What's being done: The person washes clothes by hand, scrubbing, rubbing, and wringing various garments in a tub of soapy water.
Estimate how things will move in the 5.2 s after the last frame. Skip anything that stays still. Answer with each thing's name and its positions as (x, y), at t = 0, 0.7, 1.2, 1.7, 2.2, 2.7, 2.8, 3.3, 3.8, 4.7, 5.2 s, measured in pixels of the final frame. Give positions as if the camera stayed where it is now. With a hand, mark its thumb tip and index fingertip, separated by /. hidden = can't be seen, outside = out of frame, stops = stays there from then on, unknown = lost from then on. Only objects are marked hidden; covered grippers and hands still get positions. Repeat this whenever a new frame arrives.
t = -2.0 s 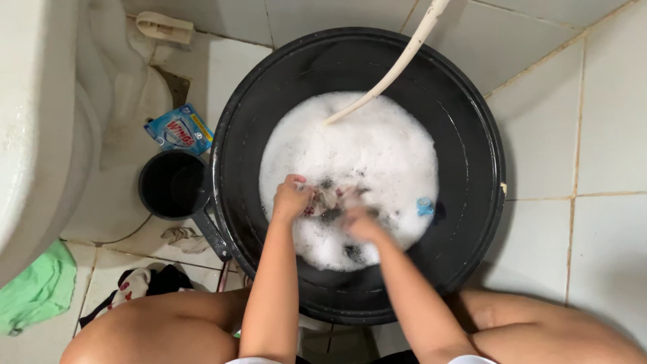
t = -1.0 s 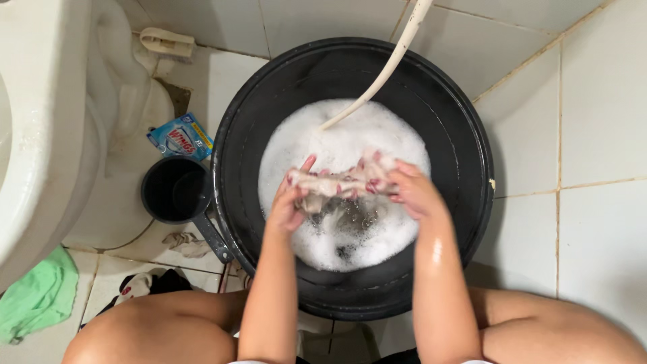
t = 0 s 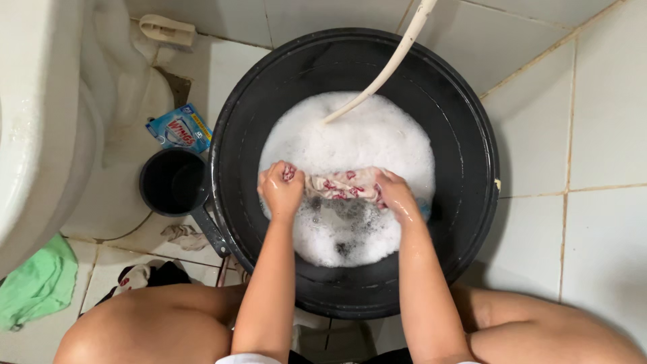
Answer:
cream sock with red bows: (340, 185) (338, 217) (353, 180) (333, 184) (332, 186) (342, 219) (346, 214) (344, 183) (354, 189) (323, 207) (332, 207)
left hand: (302, 172)/(296, 171) (316, 208)/(315, 188) (312, 193)/(312, 171) (339, 173)/(333, 166) (301, 163)/(296, 152) (326, 205)/(326, 197) (326, 209)/(324, 198) (322, 202)/(316, 176) (361, 173)/(355, 176) (311, 187)/(308, 182) (320, 213)/(319, 190)
right hand: (375, 175)/(366, 181) (356, 234)/(357, 217) (384, 179)/(376, 156) (336, 177)/(330, 185) (356, 181)/(348, 185) (359, 206)/(352, 220) (363, 205)/(365, 214) (365, 188)/(358, 188) (353, 167)/(336, 171) (340, 215)/(335, 213) (334, 220)/(338, 213)

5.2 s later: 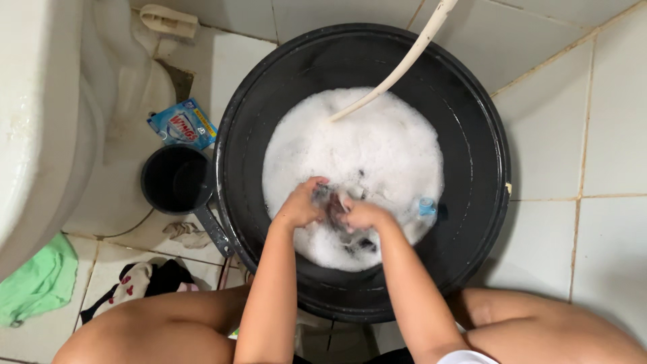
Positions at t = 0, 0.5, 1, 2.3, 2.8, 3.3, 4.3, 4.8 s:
cream sock with red bows: (334, 205) (342, 169) (354, 180) (345, 200) (352, 171) (362, 186) (330, 212) (340, 198)
left hand: (322, 211)/(321, 188) (311, 182)/(303, 159) (348, 168)/(346, 169) (336, 219)/(327, 192) (346, 174)/(335, 145) (358, 167)/(355, 170) (310, 200)/(308, 189) (331, 216)/(336, 178)
right hand: (336, 219)/(339, 212) (390, 155)/(379, 152) (343, 174)/(335, 168) (354, 199)/(355, 194) (377, 161)/(373, 156) (367, 170)/(351, 173) (354, 229)/(362, 221) (345, 212)/(343, 211)

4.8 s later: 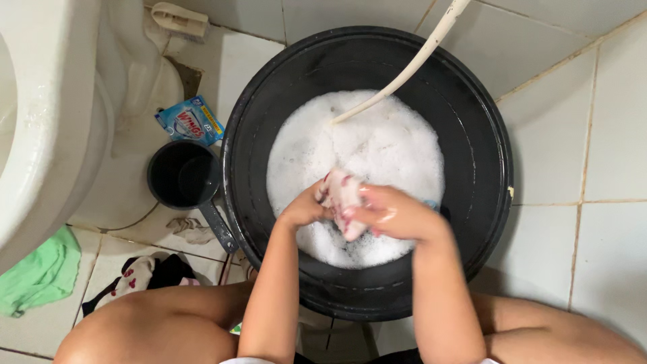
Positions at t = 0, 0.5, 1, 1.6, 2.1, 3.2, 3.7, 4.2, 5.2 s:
cream sock with red bows: (345, 200) (366, 176) (359, 183) (328, 202) (341, 207) (355, 192) (345, 178) (325, 203) (361, 178)
left hand: (335, 218)/(341, 181) (391, 183)/(379, 171) (369, 171)/(364, 179) (314, 179)/(310, 176) (318, 191)/(314, 184) (354, 163)/(347, 166) (307, 161)/(300, 159) (313, 190)/(310, 182) (329, 190)/(325, 162)
right hand: (351, 214)/(349, 213) (376, 164)/(359, 173) (366, 172)/(349, 175) (357, 190)/(357, 200) (351, 238)/(350, 222) (361, 171)/(347, 176) (382, 165)/(366, 173) (337, 223)/(340, 220) (383, 190)/(366, 181)

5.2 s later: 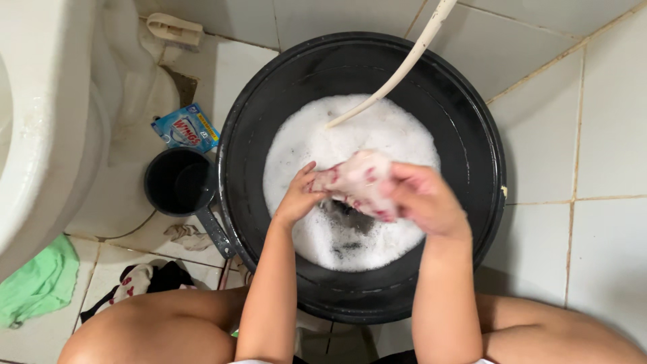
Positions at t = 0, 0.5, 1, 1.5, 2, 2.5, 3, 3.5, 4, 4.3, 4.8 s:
cream sock with red bows: (358, 182) (346, 180) (348, 188) (336, 205) (341, 197) (362, 177) (335, 186) (343, 211) (347, 191) (340, 183) (369, 230)
left hand: (327, 194)/(323, 166) (378, 188)/(370, 185) (333, 150)/(325, 162) (318, 209)/(313, 200) (338, 220)/(331, 186) (374, 185)/(374, 164) (310, 148)/(312, 163) (326, 209)/(324, 200) (321, 211)/(319, 206) (324, 217)/(320, 204) (370, 238)/(380, 237)
right hand: (379, 193)/(363, 185) (347, 173)/(337, 178) (358, 168)/(343, 174) (354, 210)/(353, 209) (346, 187)/(346, 184) (359, 174)/(354, 175) (354, 172)/(345, 182) (375, 199)/(356, 215) (388, 184)/(381, 181) (372, 185)/(368, 187) (364, 193)/(361, 197)

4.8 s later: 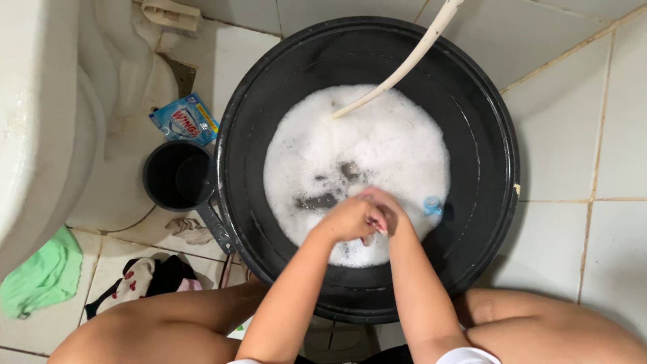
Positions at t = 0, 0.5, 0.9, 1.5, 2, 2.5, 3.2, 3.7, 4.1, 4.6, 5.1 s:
cream sock with red bows: (372, 222) (347, 202) (353, 205) (370, 185) (354, 186) (346, 212) (381, 182) (366, 163) (367, 161) (363, 185) (368, 150)
left hand: (373, 232)/(384, 230) (309, 220)/(312, 210) (316, 214)/(310, 206) (389, 173)/(382, 177) (322, 161)/(315, 161) (324, 219)/(321, 209) (395, 168)/(390, 170) (345, 125)/(329, 123) (374, 167)/(363, 142) (350, 152)/(354, 160) (359, 158)/(368, 141)
right hand: (368, 184)/(365, 188) (396, 208)/(383, 204) (378, 201)/(375, 193) (374, 170)/(355, 165) (375, 158)/(362, 172) (365, 224)/(371, 214) (388, 157)/(371, 157) (382, 121)/(370, 136) (384, 157)/(365, 120) (376, 152)/(370, 146) (386, 150)/(393, 138)

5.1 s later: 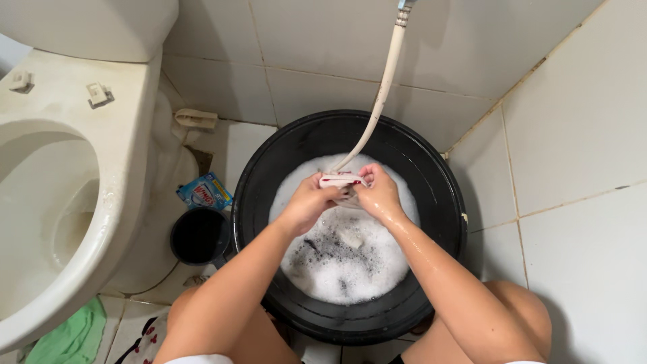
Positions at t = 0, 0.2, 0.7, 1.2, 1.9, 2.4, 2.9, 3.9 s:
cream sock with red bows: (343, 187) (336, 195) (338, 195) (338, 184) (337, 189) (339, 185) (355, 200) (348, 189)
left hand: (336, 192)/(342, 180) (329, 184)/(328, 185) (331, 196)/(326, 193) (328, 186)/(325, 184) (324, 186)/(318, 178) (330, 186)/(331, 179) (344, 199)/(350, 191) (331, 177)/(331, 176)
right hand: (356, 187)/(360, 179) (346, 183)/(336, 182) (346, 196)/(334, 187) (349, 195)/(341, 186) (346, 183)/(333, 177) (355, 197)/(347, 179) (366, 178)/(342, 184) (362, 169)/(349, 173)

